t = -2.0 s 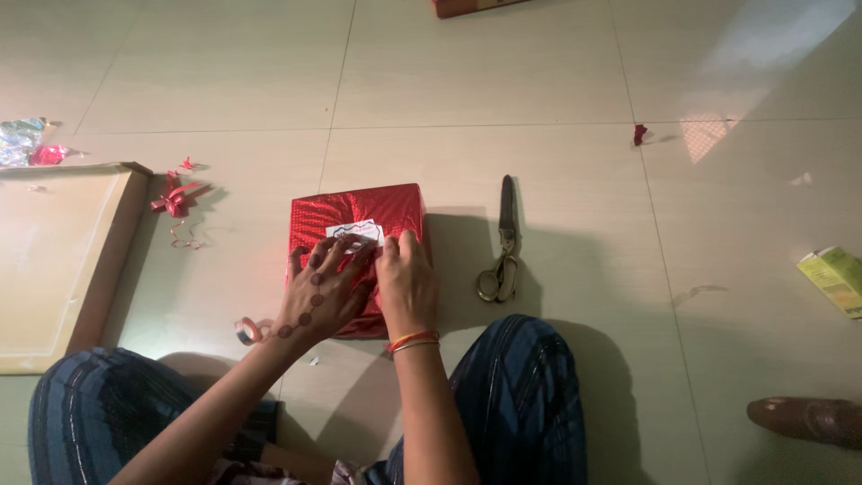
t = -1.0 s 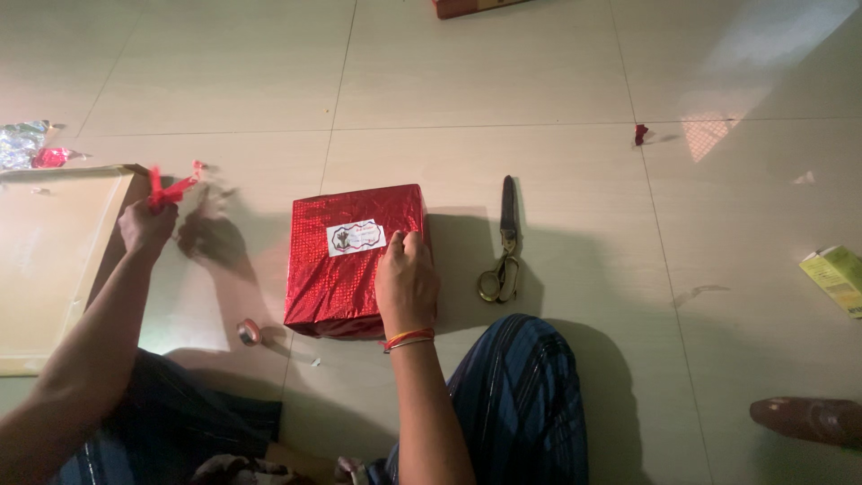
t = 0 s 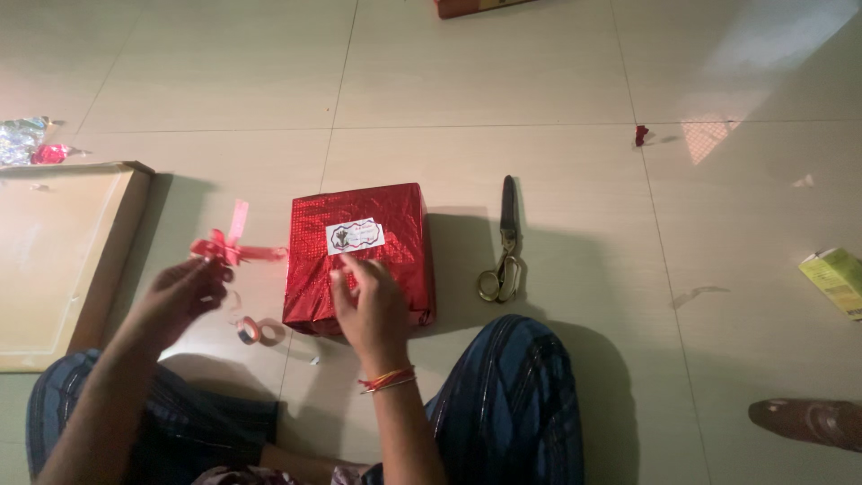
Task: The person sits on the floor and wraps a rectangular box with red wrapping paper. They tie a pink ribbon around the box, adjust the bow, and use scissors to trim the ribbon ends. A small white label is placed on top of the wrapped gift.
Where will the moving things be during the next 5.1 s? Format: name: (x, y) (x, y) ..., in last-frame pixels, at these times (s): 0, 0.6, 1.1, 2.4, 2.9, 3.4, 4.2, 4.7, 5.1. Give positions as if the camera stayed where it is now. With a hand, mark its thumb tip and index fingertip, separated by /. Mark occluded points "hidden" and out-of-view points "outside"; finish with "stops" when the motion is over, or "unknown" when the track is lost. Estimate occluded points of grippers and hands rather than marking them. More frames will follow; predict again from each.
pink ribbon bow: (224, 249) (288, 296) (336, 276) (363, 254) (371, 241) (367, 243) (374, 241) (348, 237) (286, 179)
left hand: (209, 266)/(224, 274) (269, 316)/(284, 321) (182, 300)/(202, 299) (338, 254)/(342, 254) (296, 262)/(307, 260) (284, 253)/(285, 241) (320, 274)/(327, 253) (318, 264)/(315, 236) (184, 271)/(157, 237)
right hand: (335, 273)/(345, 256) (295, 284)/(296, 270) (353, 264)/(366, 224) (384, 238)/(378, 250) (370, 246)/(389, 229) (365, 247)/(378, 234) (380, 249)/(389, 239) (371, 241)/(372, 227) (312, 230)/(324, 220)

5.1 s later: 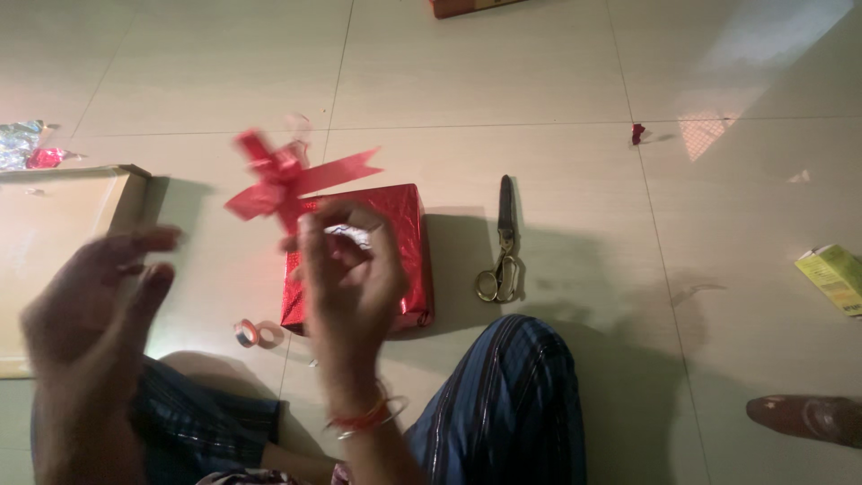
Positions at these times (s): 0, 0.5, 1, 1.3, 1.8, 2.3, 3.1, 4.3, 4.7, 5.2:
pink ribbon bow: (283, 176) (228, 251) (216, 267) (180, 310) (147, 346) (112, 370) (296, 347) (352, 252) stops
left hand: (181, 271)/(155, 237) (197, 262)/(201, 219) (199, 278)/(139, 220) (185, 289)/(102, 256) (149, 316)/(55, 320) (146, 321)/(55, 312) (206, 365)/(219, 349) (335, 259)/(348, 238) (273, 302)/(214, 273) (351, 267)/(346, 244)
right hand: (310, 229)/(321, 220) (231, 295)/(248, 280) (212, 300)/(271, 247) (176, 370)/(277, 239) (157, 470)/(204, 339) (177, 364)/(165, 344) (311, 350)/(305, 332) (366, 240)/(365, 234) (363, 241)/(363, 234) (358, 241)/(361, 226)

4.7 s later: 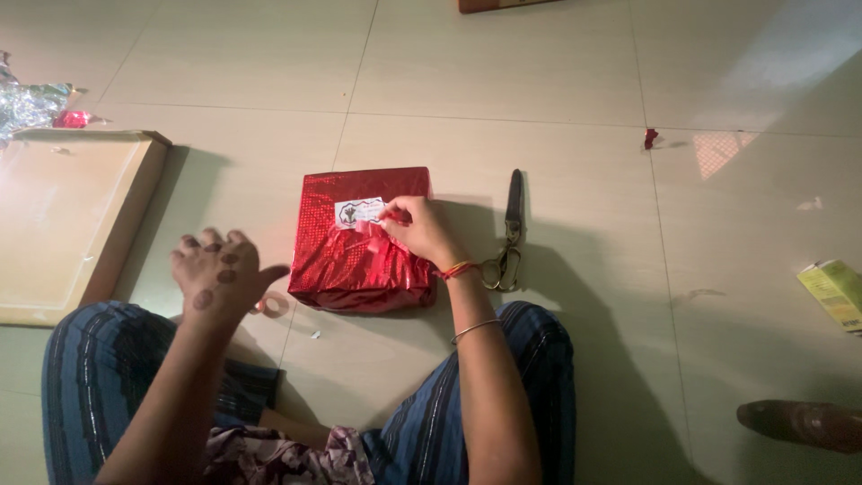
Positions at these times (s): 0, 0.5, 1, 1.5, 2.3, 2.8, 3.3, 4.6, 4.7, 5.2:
small roll of tape: (257, 304) (257, 304) (257, 304) (257, 304) (257, 304) (265, 299) (303, 298) (313, 295) (313, 294) (329, 277)
left hand: (289, 276)/(234, 244) (367, 248)/(364, 225) (364, 249)/(363, 223) (366, 248)/(365, 227) (265, 284)/(254, 260) (253, 293)/(250, 274) (273, 294)/(284, 275) (276, 305)/(285, 281) (277, 303)/(285, 283) (293, 274)/(303, 257)
right hand: (380, 224)/(381, 217) (375, 223)/(380, 209) (378, 225)/(383, 209) (381, 226)/(387, 208) (387, 238)/(399, 215) (316, 293)/(321, 277) (280, 319)/(302, 269) (276, 323)/(319, 274) (278, 321)/(320, 274) (294, 293)/(331, 257)

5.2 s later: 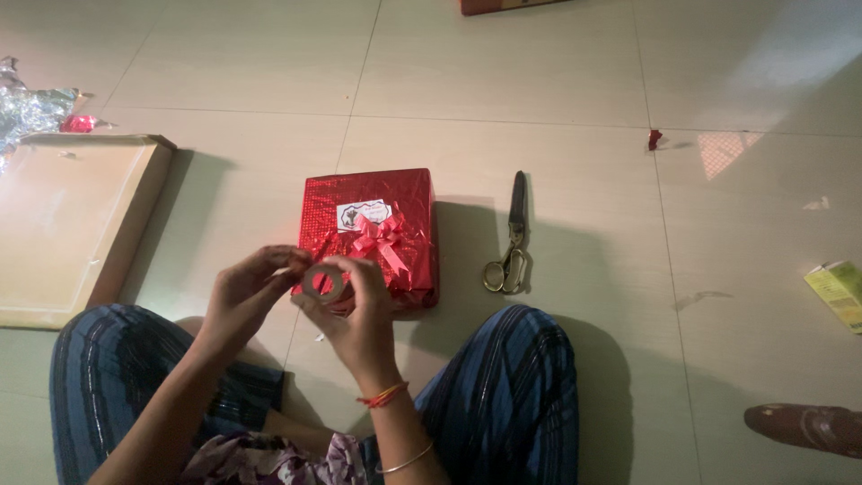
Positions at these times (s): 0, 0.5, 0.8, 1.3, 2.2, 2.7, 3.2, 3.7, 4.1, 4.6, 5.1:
small roll of tape: (323, 283) (382, 254) (368, 259) (364, 270) (358, 273) (334, 272) (310, 270) (305, 270) (311, 267) stops
large brass-handled scissors: (516, 236) (516, 236) (516, 236) (516, 236) (516, 236) (516, 238) (496, 245) (416, 355) (417, 346) (417, 336) (416, 336)
left hand: (292, 279)/(302, 263) (363, 221)/(368, 211) (361, 206)/(364, 195) (364, 206)/(359, 196) (360, 216)/(356, 200) (342, 210)/(339, 199) (326, 210)/(328, 203) (341, 221)/(342, 203) (347, 213)/(347, 197) stops
right hand: (292, 299)/(329, 262) (365, 274)/(408, 221) (353, 280)/(408, 210) (353, 287)/(400, 218) (346, 284)/(385, 230) (504, 268)/(514, 260) (494, 262)/(489, 269) (421, 403)/(434, 398) (424, 391)/(435, 390) (424, 383)/(431, 380) (426, 385)/(431, 382)

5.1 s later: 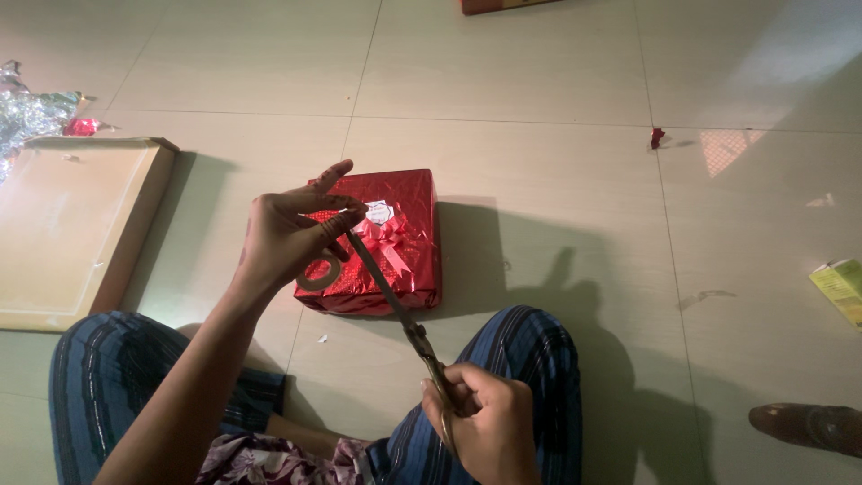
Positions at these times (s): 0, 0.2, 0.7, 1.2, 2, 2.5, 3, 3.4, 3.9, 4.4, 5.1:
small roll of tape: (318, 269) (318, 270) (316, 276) (290, 273) (240, 341) stops
large brass-handled scissors: (418, 337) (417, 336) (418, 336) (469, 340) (514, 243) stops
left hand: (355, 216)/(355, 201) (353, 216)/(353, 201) (355, 220)/(356, 206) (318, 216)/(317, 205) (274, 258)/(269, 253) (260, 243)/(270, 243) (302, 261)/(298, 240) (307, 264)/(304, 247) (265, 244)/(266, 229) (318, 226)/(312, 199) (372, 247)/(372, 206)
right hand: (427, 386)/(433, 382) (425, 382)/(431, 384) (428, 382)/(432, 380) (461, 340)/(464, 351) (506, 266)/(500, 268) (321, 230)/(324, 219) (324, 245)/(314, 262) (324, 259)/(318, 261) (390, 246)/(387, 237) (430, 234)/(430, 231) (420, 232)/(422, 231)

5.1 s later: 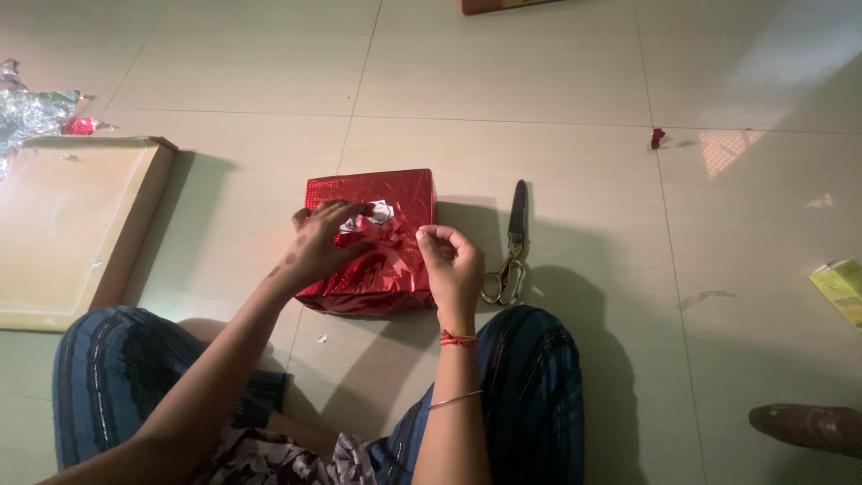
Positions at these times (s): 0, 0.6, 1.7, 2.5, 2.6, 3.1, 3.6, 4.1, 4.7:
pink ribbon bow: (379, 238) (368, 233) (388, 210) (399, 205) (399, 203) (312, 234) (305, 233) (292, 245) (307, 221)
left hand: (371, 247)/(372, 207) (363, 242)/(363, 207) (326, 243)/(338, 231) (239, 217)/(249, 212) (237, 212)/(248, 204) (309, 248)/(318, 215) (303, 239)/(306, 220) (296, 245)/(298, 230) (296, 225)/(297, 209)
right hand: (420, 233)/(422, 232) (391, 237)/(396, 234) (400, 224)/(400, 217) (410, 222)/(413, 212) (408, 221)/(412, 213) (318, 255)/(326, 244) (358, 271)/(361, 256) (334, 311)/(330, 300) (424, 306)/(424, 302)

